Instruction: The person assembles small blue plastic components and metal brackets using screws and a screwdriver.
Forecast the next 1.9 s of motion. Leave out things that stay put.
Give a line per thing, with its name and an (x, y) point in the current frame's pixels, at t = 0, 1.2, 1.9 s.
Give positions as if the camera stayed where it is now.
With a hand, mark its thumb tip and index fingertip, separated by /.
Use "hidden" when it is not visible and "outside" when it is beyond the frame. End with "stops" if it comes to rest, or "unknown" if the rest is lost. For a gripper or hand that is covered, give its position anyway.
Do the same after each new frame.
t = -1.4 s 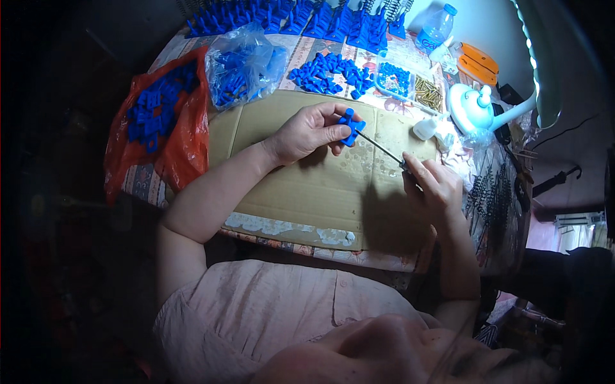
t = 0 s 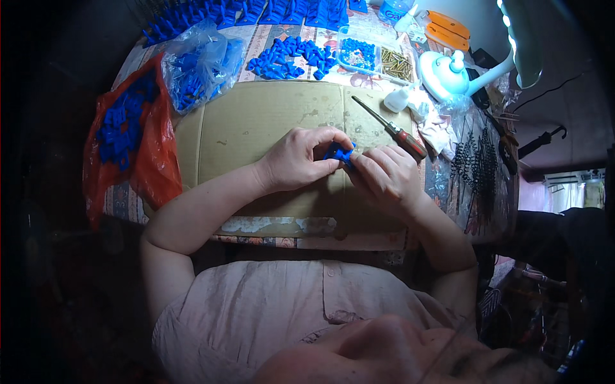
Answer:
blue plastic assembly: (340, 155) (323, 114) (319, 116)
screwdriver with red and black handle: (390, 129) (377, 137) (373, 142)
left hand: (336, 163)/(347, 147) (320, 120)/(332, 102) (320, 126)/(330, 105)
right hand: (350, 170)/(354, 158) (386, 150)/(385, 136) (382, 156)/(379, 142)

